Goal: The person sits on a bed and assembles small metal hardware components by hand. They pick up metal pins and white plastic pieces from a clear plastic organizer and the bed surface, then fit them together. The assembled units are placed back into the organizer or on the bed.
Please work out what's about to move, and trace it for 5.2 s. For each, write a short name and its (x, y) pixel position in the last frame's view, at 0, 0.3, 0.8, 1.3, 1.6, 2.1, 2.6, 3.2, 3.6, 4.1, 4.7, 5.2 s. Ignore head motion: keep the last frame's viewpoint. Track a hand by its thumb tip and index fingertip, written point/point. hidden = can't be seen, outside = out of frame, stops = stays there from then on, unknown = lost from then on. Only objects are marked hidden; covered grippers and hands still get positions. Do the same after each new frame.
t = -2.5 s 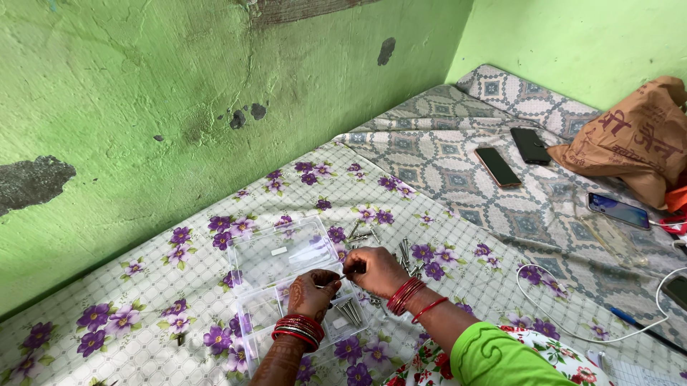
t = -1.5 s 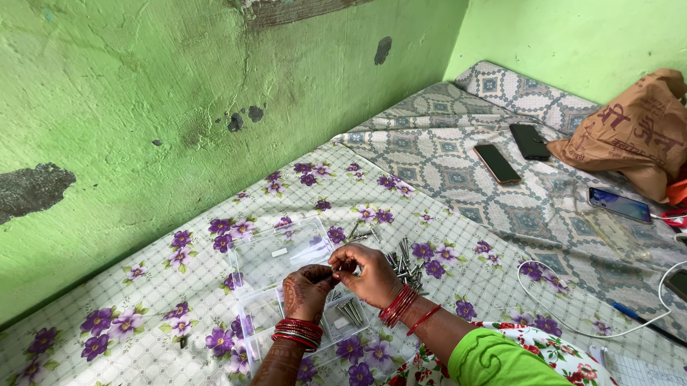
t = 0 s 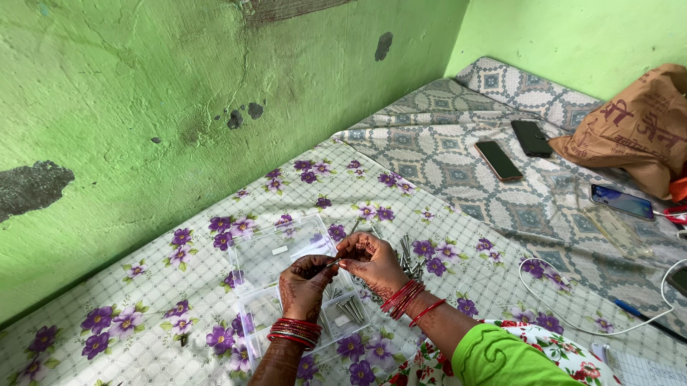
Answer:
small metal screw: hidden hidden hidden hidden hidden hidden hidden hidden (341, 274) (334, 266) (334, 262) (332, 255)
left hand: (335, 267)/(333, 261) (336, 267)/(334, 262) (335, 266)/(333, 261) (318, 292)/(316, 287) (321, 283)/(318, 276) (321, 277)/(322, 271) (323, 275)/(325, 271) (328, 278)/(328, 273) (338, 278)/(334, 274) (331, 270)/(321, 251) (332, 266)/(318, 240) (331, 261)/(327, 255)
right hand: (342, 264)/(343, 249) (341, 264)/(342, 251) (341, 263)/(339, 248) (387, 226)/(384, 220) (386, 249)/(382, 246) (391, 273)/(376, 268) (385, 276)/(383, 280) (374, 275)/(375, 271) (347, 275)/(344, 269) (343, 268)/(342, 253) (340, 265)/(342, 249) (332, 268)/(334, 252)

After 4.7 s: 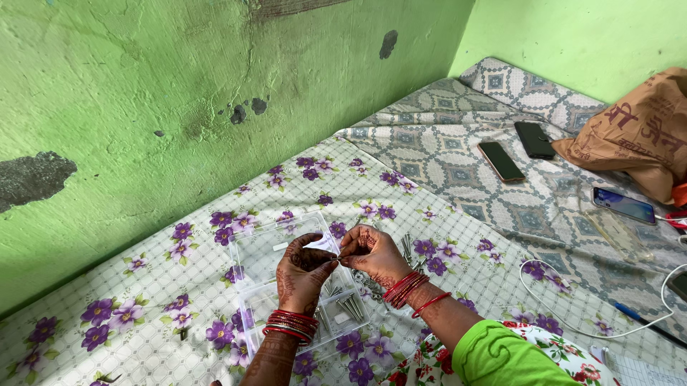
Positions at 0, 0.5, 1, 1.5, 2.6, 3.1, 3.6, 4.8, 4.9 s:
left hand: (335, 262)/(321, 237) (333, 257)/(330, 251) (284, 242)/(283, 233) (291, 280)/(297, 281) (293, 252)/(295, 248) (293, 251)/(297, 246) (292, 250)/(297, 246) (328, 273)/(329, 271) (334, 279)/(335, 275)
right hand: (343, 261)/(344, 246) (335, 264)/(337, 249) (351, 246)/(354, 233) (378, 227)/(381, 215) (408, 280)/(401, 281) (403, 276)/(399, 277) (394, 293)/(394, 290) (391, 284)/(390, 285) (388, 285)/(387, 279)

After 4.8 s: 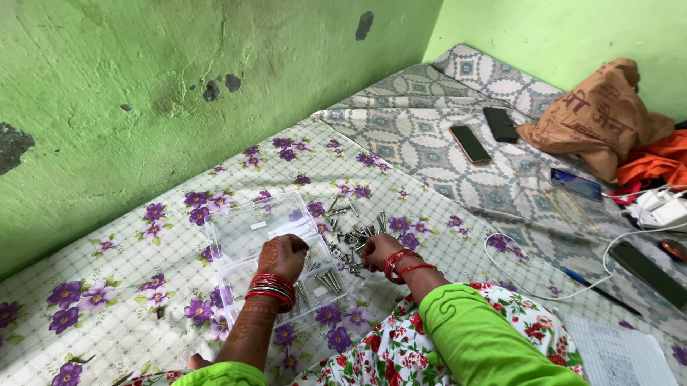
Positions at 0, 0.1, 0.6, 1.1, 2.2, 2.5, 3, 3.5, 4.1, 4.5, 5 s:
left hand: (304, 249)/(305, 247) (311, 254)/(312, 251) (340, 323)/(338, 329) (358, 372)/(356, 366) (373, 369)/(368, 366) (371, 367)/(366, 364) (368, 352)/(361, 351) (371, 337)/(364, 338) (384, 353)/(376, 355) (375, 366)/(366, 368) (317, 274)/(317, 270)
right hand: (366, 260)/(365, 261) (363, 261)/(362, 255) (367, 269)/(365, 262) (378, 268)/(375, 263) (366, 259)/(369, 255) (350, 261)/(353, 258) (340, 271)/(339, 263) (353, 262)/(353, 257) (372, 273)/(374, 265) (361, 276)/(360, 274) (342, 271)/(341, 266)

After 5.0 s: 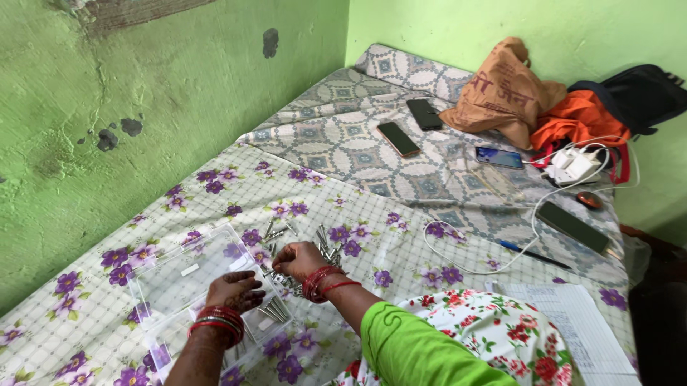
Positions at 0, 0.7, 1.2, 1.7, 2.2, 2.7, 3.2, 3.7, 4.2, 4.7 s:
small metal screw: (272, 270) (267, 261) (269, 258) (271, 252) (275, 253) (280, 258) (280, 258) (275, 255) hidden hidden
left hand: (254, 278)/(256, 275) (264, 264)/(262, 264) (265, 260)/(264, 261) (267, 253)/(266, 256) (270, 253)/(267, 250) (276, 259)/(271, 248) (279, 262)/(276, 250) (268, 256)/(265, 250) (218, 239)/(214, 229) (217, 264)/(220, 259)
right hand: (275, 269)/(274, 264) (270, 260)/(271, 253) (271, 260)/(272, 254) (274, 254)/(275, 248) (281, 257)/(282, 250) (284, 261)/(286, 253) (283, 263)/(283, 256) (282, 259)/(280, 247) (281, 252)/(281, 247) (289, 247)/(288, 244)

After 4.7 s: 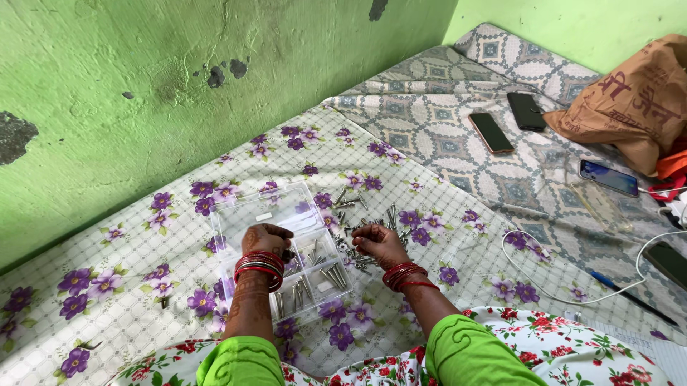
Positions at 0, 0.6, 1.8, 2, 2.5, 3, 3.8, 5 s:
small metal screw: hidden hidden hidden hidden hidden hidden (368, 261) (333, 242)
left hand: (287, 241)/(290, 236) (294, 241)/(290, 216) (259, 262)/(254, 264) (262, 270)/(254, 266) (270, 266)/(260, 268) (313, 260)/(307, 260) (309, 260)/(314, 259) (330, 247)/(326, 238)
right hand: (358, 239)/(356, 234) (359, 237)/(359, 233) (364, 236)/(363, 234) (365, 236)/(363, 234) (399, 217)/(399, 214) (384, 244)/(383, 241) (380, 259)/(378, 256) (342, 245)/(341, 231)

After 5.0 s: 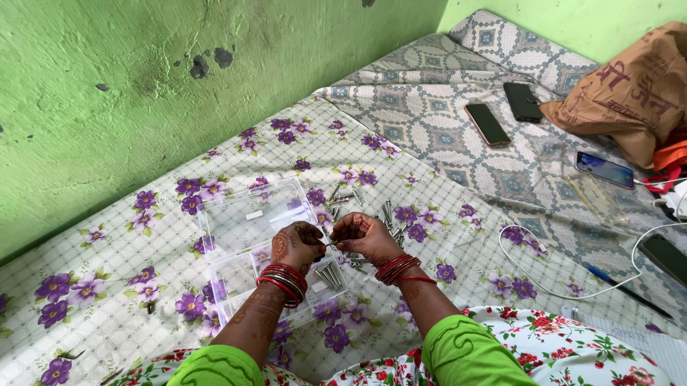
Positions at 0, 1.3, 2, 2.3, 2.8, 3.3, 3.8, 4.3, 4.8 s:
small metal screw: hidden hidden hidden hidden hidden hidden (359, 243) (328, 245) (330, 242)
left hand: (325, 247)/(321, 237) (274, 239)/(278, 241) (292, 254)/(288, 251) (294, 248)/(291, 240) (310, 242)/(307, 237) (317, 250)/(314, 241) (319, 244)/(316, 238) (328, 253)/(325, 245) (334, 244)/(331, 237)
right hand: (337, 245)/(336, 231) (353, 225)/(352, 221) (353, 225)/(351, 221) (369, 220)/(368, 216) (381, 247)/(378, 247) (377, 259)/(373, 258) (364, 249)/(363, 242) (331, 246)/(332, 233) (332, 245)/(335, 231)

